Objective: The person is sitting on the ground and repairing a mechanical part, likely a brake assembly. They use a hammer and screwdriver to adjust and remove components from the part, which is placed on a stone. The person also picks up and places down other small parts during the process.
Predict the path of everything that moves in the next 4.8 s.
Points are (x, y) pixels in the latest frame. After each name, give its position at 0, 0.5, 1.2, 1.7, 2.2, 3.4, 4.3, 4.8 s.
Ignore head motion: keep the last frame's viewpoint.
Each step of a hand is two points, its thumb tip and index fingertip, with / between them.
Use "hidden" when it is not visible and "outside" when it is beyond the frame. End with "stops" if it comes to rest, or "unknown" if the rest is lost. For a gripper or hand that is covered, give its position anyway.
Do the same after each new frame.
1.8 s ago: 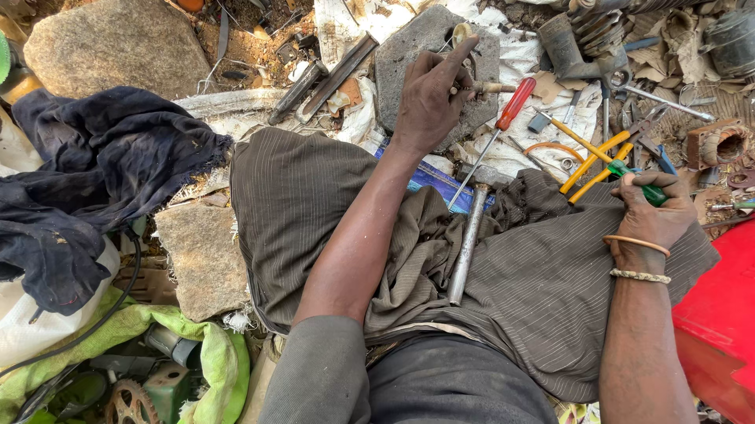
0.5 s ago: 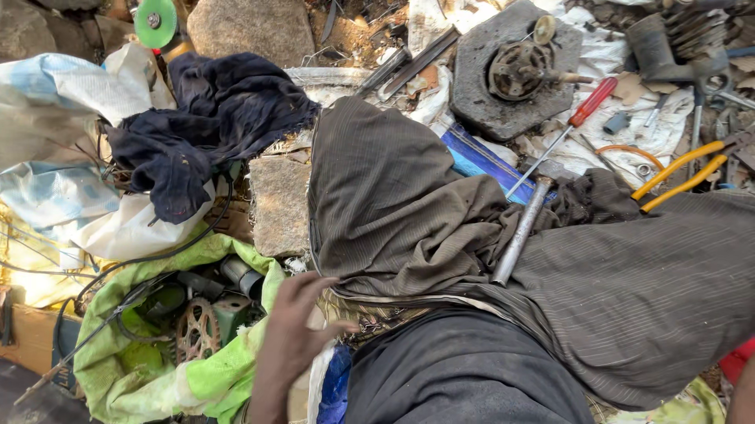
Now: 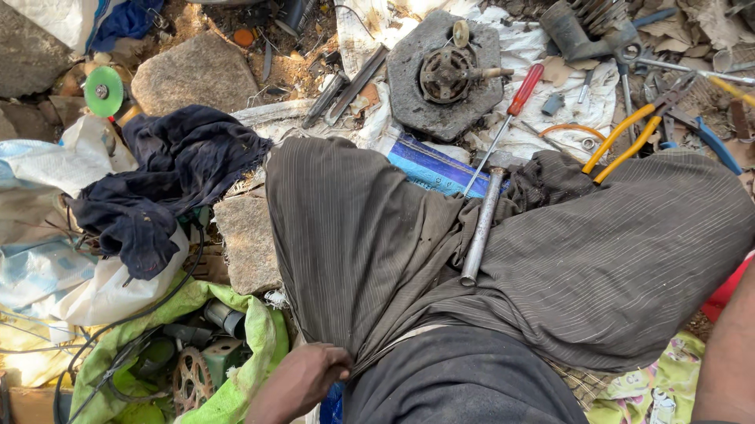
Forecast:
yellow-handled pliers: (629, 137) (629, 137) (629, 137) (629, 137) (629, 137) (629, 137) (629, 137) (664, 98)
left hand: (350, 373)/(346, 370) (375, 107)/(394, 82) (353, 41)/(349, 28) (352, 35)/(344, 22) (359, 43)/(351, 30) (357, 28)/(342, 13) (359, 36)/(356, 31) (348, 33)/(343, 26)

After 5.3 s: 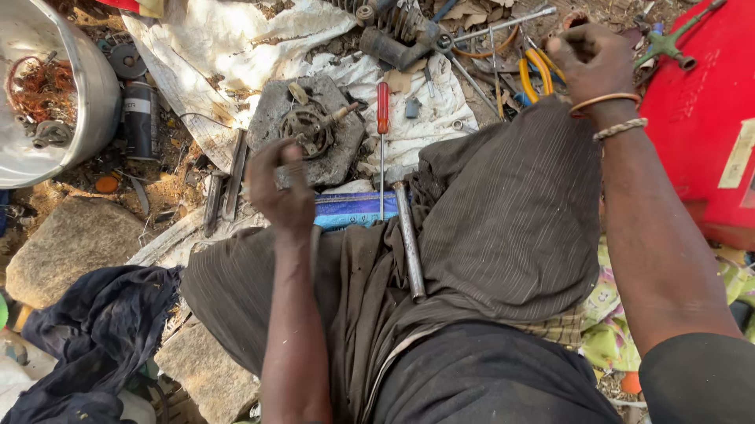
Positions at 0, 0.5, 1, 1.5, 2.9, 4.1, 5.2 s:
round motor part with shaft: (309, 127) (309, 127) (309, 127) (311, 124) (325, 134) (316, 136) (324, 141)
silver wrench: (465, 127) (465, 127) (468, 91) (472, 57) (367, 82) (347, 92) (368, 137)
left hand: (293, 148)/(294, 143) (473, 169)/(484, 186) (336, 169)/(326, 177) (340, 148)/(292, 95) (359, 162)/(310, 110) (357, 153)/(303, 111) (361, 156)/(310, 116)
right hand: (553, 45)/(563, 41) (681, 142)/(674, 143) (463, 109)/(465, 92) (478, 94)/(475, 83) (361, 66)/(370, 65) (319, 59)/(336, 58) (378, 152)/(373, 140)

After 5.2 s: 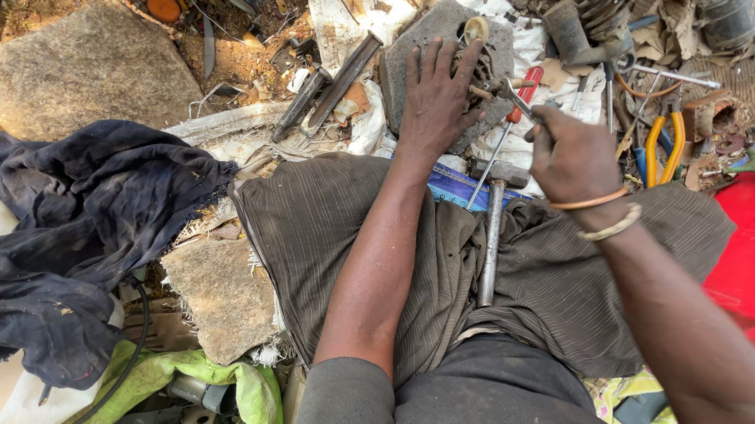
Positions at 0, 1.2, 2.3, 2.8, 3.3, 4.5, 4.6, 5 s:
round motor part with shaft: (477, 80) (474, 81) (475, 75) (475, 72) (477, 72) (469, 94) stops
silver wrench: (521, 106) (493, 124) (540, 19) (506, 32) (537, 111) (495, 173) (498, 171) (502, 167)
left hand: (484, 116)/(477, 41) (484, 117)/(481, 41) (479, 115)/(480, 36) (476, 114)/(476, 37) (478, 114)/(479, 33) outside outside outside
right hand: (539, 132)/(535, 116) (486, 149)/(499, 137) outside outside (514, 102)/(505, 89) (507, 160)/(509, 149) (508, 155)/(507, 146) (501, 154)/(498, 144)

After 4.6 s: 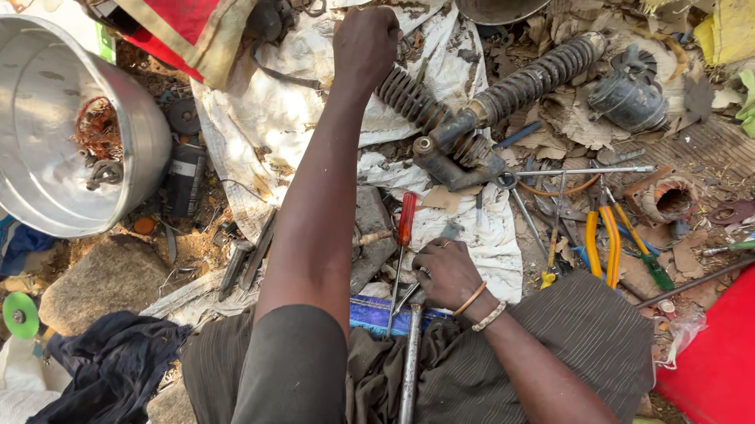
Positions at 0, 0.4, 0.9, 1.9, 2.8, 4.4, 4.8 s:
silver wrench: (408, 296) (408, 293) (423, 278) stops
left hand: (394, 31)/(392, 34) (399, 38)/(398, 38) (441, 70)/(433, 59) (392, 26)/(389, 20) (423, 22)/(407, 25) (335, 313)/(332, 294) (244, 323)/(244, 315)
right hand: (416, 277)/(418, 267) (407, 279)/(409, 268) (458, 224)/(440, 220) (453, 214)/(448, 224) (454, 214)/(448, 225) (435, 382)/(424, 360) outside

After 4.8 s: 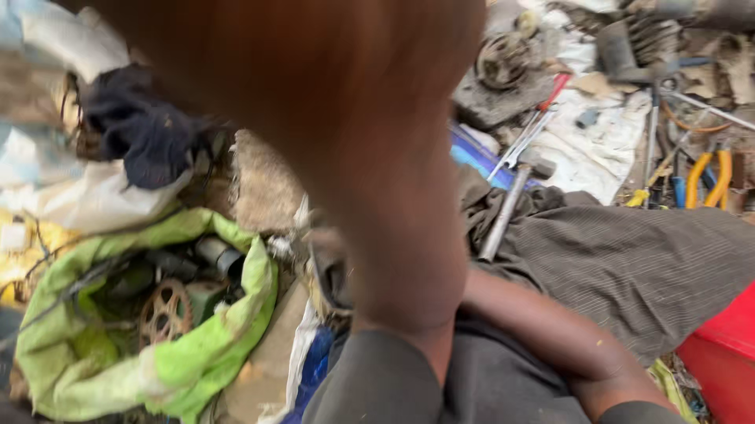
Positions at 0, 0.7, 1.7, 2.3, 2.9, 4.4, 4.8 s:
round motor part with shaft: (504, 61) (504, 61) (504, 40) (504, 45) (504, 50) (506, 44) (517, 28)
silver wrench: (521, 144) (521, 144) outside outside (571, 40) (572, 53) (572, 59)
left hand: outside outside outside (551, 12)/(569, 2) (529, 112)/(525, 115) (523, 103)/(527, 96) (532, 10)/(521, 5)
right hand: (384, 223)/(376, 197) (561, 114)/(572, 111) outside outside (586, 43)/(575, 74) (575, 52)/(568, 71) (580, 56)/(568, 73)

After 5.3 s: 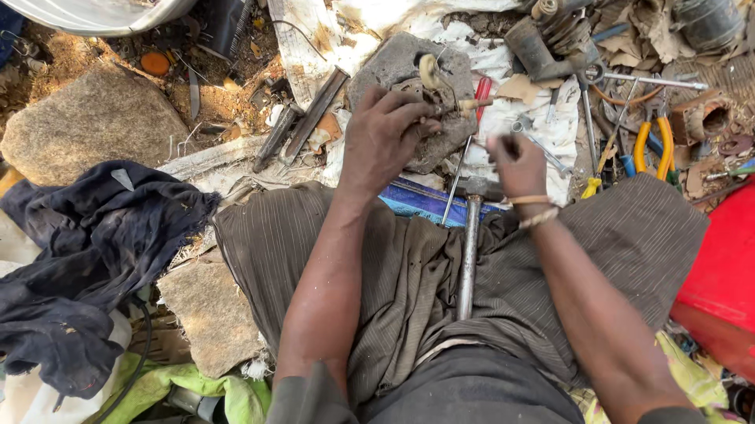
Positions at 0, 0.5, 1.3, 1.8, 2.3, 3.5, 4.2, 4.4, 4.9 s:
metal-handled hammer: (470, 250) (470, 250) (470, 250) (470, 250) (470, 250) (504, 236) (529, 187) (528, 171) (538, 225)
round motor part with shaft: (425, 104) (431, 112) (431, 112) (432, 98) (429, 93) (436, 112) stops
long flat dark metal bar: (315, 114) (341, 85) (507, 204) (486, 142) (479, 113) (575, 165) stops
left hand: (443, 133)/(432, 114) (313, 98)/(315, 102) (491, 203)/(484, 203) (443, 122)/(439, 102) (442, 119)/(438, 104) (439, 123)/(444, 109) (449, 131)/(449, 115) (430, 100)/(428, 93) (430, 89)/(430, 81)
right hand: (488, 145)/(492, 146) (495, 185)/(501, 179) (507, 223)/(522, 198) (503, 177)/(492, 179) (491, 148)/(486, 162) (494, 206)/(494, 200) (525, 153)/(525, 154) (521, 143)/(514, 140) (523, 201)/(517, 195)

